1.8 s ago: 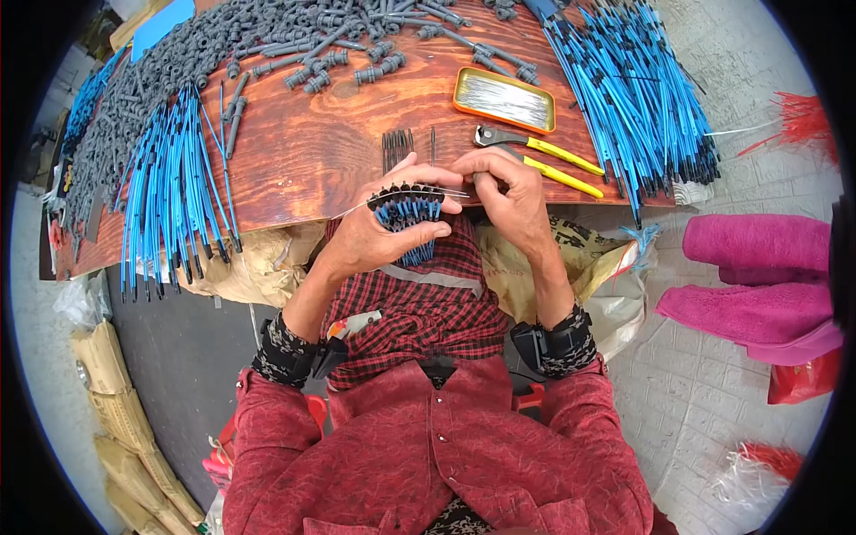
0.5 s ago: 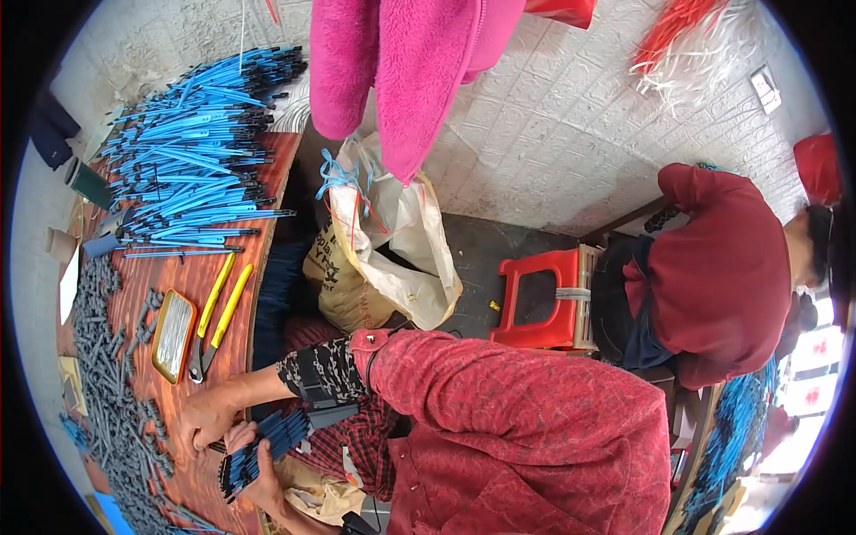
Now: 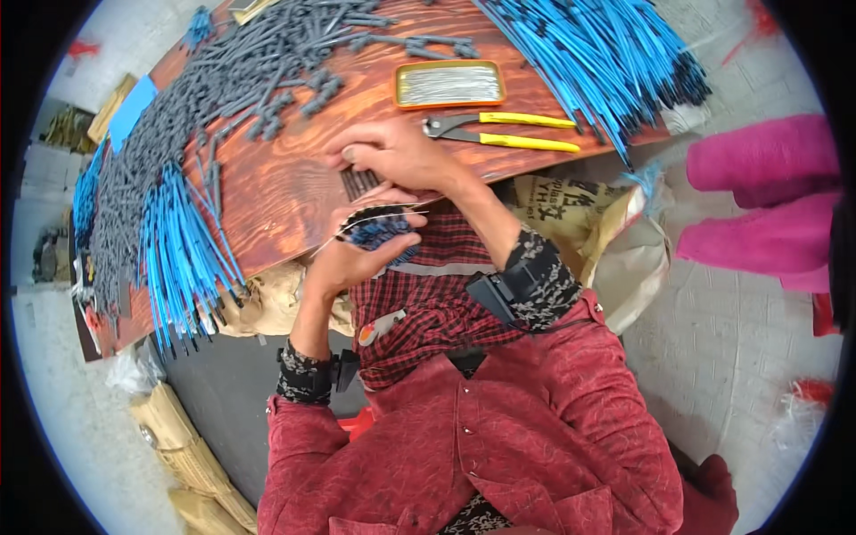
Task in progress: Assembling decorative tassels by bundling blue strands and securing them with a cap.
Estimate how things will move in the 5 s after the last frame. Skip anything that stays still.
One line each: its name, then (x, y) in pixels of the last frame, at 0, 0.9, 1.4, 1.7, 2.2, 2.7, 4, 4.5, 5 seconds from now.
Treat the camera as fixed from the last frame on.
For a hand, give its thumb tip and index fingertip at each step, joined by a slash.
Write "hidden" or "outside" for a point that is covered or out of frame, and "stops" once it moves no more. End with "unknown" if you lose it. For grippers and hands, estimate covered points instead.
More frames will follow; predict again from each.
bundle of blue ribs with black tips: (377, 229) (365, 228) (384, 221) (392, 222) (409, 220) (414, 225) (368, 234) (389, 221) (398, 222)
thin metal wire: hidden hidden hidden hidden (442, 67) (450, 99) hidden hidden (389, 141)
left hand: (413, 237)/(415, 218) (388, 232)/(394, 213) (417, 237)/(420, 223) (421, 238)/(427, 220) (423, 236)/(426, 210) (427, 242)/(427, 207) (409, 249)/(416, 226) (421, 238)/(422, 216) (423, 238)/(424, 213)
right hand: (348, 154)/(328, 150) (337, 150)/(316, 152) (446, 82)/(440, 75) (437, 88)/(439, 81) (445, 70)/(452, 64) (454, 96)/(459, 91) (409, 180)/(408, 168) (400, 157)/(405, 151) (410, 147)/(404, 142)

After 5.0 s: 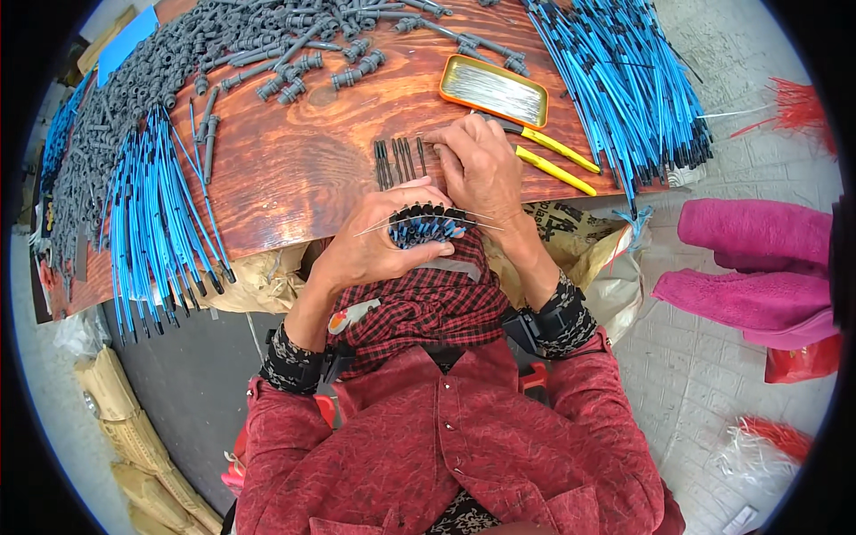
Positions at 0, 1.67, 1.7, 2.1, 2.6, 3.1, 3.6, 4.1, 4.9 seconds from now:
bundle of blue ribs with black tips: (421, 227) (424, 229) (424, 229) (425, 229) (421, 230) (416, 250) (414, 284) stops
thin metal wire: (423, 138) (414, 141) (414, 140) (414, 141) (409, 140) (410, 150) (409, 170) stops
left hand: (445, 249)/(452, 223) (444, 248)/(454, 220) (445, 248)/(454, 220) (445, 249)/(453, 221) (441, 248)/(451, 220) (435, 266)/(447, 249) (432, 293)/(451, 279) (428, 302)/(448, 280) (426, 303)/(447, 282)
right hand: (443, 149)/(440, 143) (442, 144)/(431, 134) (441, 143)/(431, 134) (437, 143)/(433, 136) (432, 144)/(430, 138) (431, 149)/(427, 144) (435, 175)/(428, 167) (431, 174)/(425, 166) (433, 176)/(420, 166)

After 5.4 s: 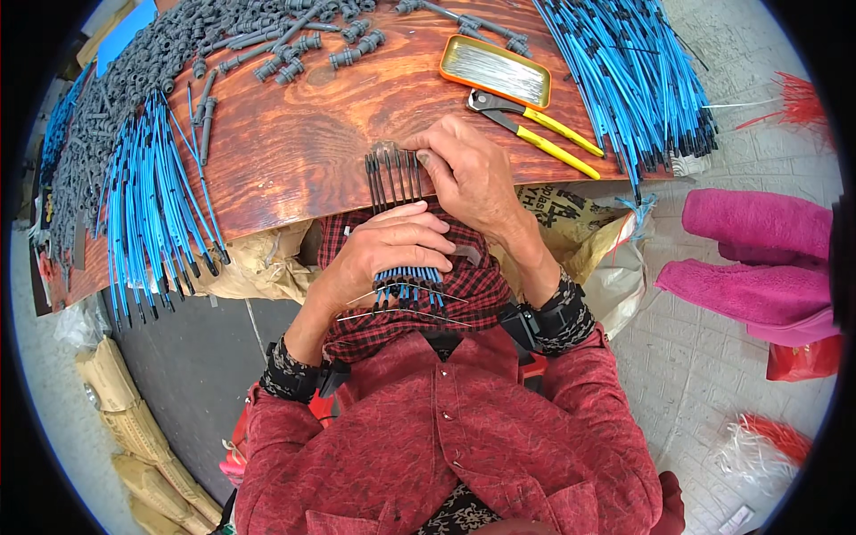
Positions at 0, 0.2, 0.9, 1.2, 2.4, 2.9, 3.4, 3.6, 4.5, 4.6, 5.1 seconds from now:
thin metal wire: (403, 151) (401, 151) (393, 153) (389, 155) (396, 149) (387, 152) stops
right hand: (425, 154)/(416, 145) (423, 153)/(420, 146) (412, 156)/(410, 147) (405, 160)/(401, 152) (414, 152)/(410, 144) (405, 152)/(399, 144) (401, 149)/(399, 142) (399, 152)/(395, 145) (401, 151)/(401, 144) (400, 149)/(400, 142) (404, 145)/(412, 140)

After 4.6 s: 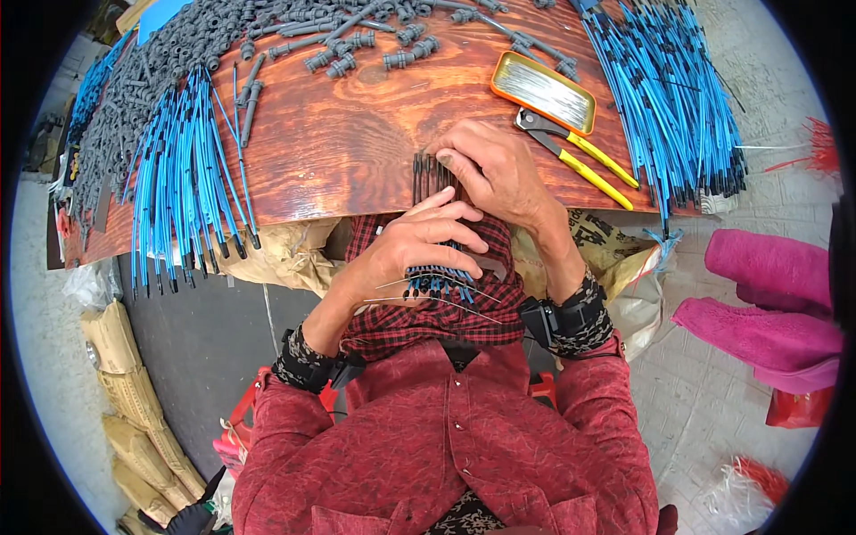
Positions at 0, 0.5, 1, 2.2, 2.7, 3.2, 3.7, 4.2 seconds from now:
left hand: (454, 294)/(477, 277) (449, 300)/(476, 273) (446, 298)/(474, 274) (447, 304)/(473, 272) (449, 296)/(479, 274) (450, 301)/(475, 274) (439, 295)/(476, 274) (450, 315)/(474, 277)
right hand: (446, 158)/(446, 152) (450, 155)/(458, 151) (444, 155)/(446, 148) (440, 153)/(440, 151) (429, 156)/(427, 149) (481, 163)/(473, 151) stops

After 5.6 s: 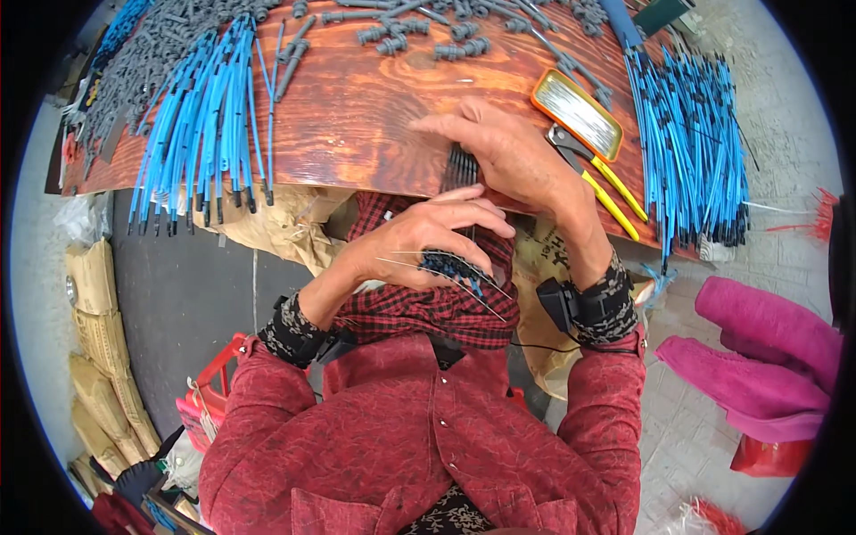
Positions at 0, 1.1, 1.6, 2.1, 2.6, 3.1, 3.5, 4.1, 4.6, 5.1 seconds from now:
bundle of blue ribs with black tips: (452, 261) (429, 323) (447, 290) (453, 287) (469, 293) (467, 299) (464, 299) (467, 300) (463, 301) (462, 294)
thin metal wire: (435, 138) hidden hidden hidden (513, 221) (503, 228) (502, 229) hidden hidden hidden
left hand: (445, 289)/(486, 275) (477, 359)/(484, 330) (482, 285)/(481, 265) (479, 287)/(467, 234) (394, 277)/(396, 265) (377, 282)/(385, 274) (467, 254)/(477, 215) (500, 217)/(511, 228) (500, 224)/(509, 230) (495, 216)/(504, 224)
right hand: (470, 149)/(425, 124) (452, 292)/(409, 280) (519, 245)/(463, 222) (448, 229)/(430, 228) (481, 221)/(454, 226) (474, 235)/(444, 237) (470, 244)/(444, 247) (453, 245)/(440, 226) (491, 252)/(422, 275) (505, 224)/(446, 214)

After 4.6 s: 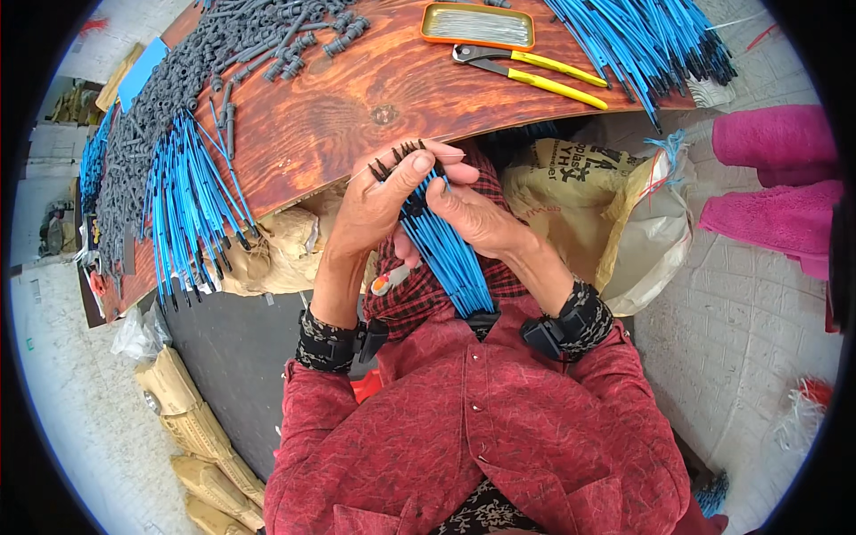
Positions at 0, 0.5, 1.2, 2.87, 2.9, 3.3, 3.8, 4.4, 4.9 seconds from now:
bundle of blue ribs with black tips: (439, 241) (449, 238) (458, 235) (484, 234) (483, 234) (472, 231) stops
thin metal wire: hidden hidden hidden (485, 153) (485, 152) (473, 149) (465, 154) stops
gray plastic cap: (292, 67) (292, 67) (292, 67) (332, 55) (333, 55) (349, 92) (408, 157) stops
left hand: (428, 152)/(454, 157) (437, 152)/(458, 156) (453, 145)/(471, 157) (342, 61)/(335, 43) (343, 62)/(335, 45) (339, 96)/(341, 74) (403, 166)/(407, 125) (394, 164)/(400, 122) (400, 168)/(401, 120)
right hand: (436, 182)/(402, 236) (455, 155)/(404, 175) (460, 159)/(417, 196) (466, 173)/(442, 198) (469, 172)/(444, 197) (454, 173)/(430, 200) (447, 173)/(419, 204) unknown

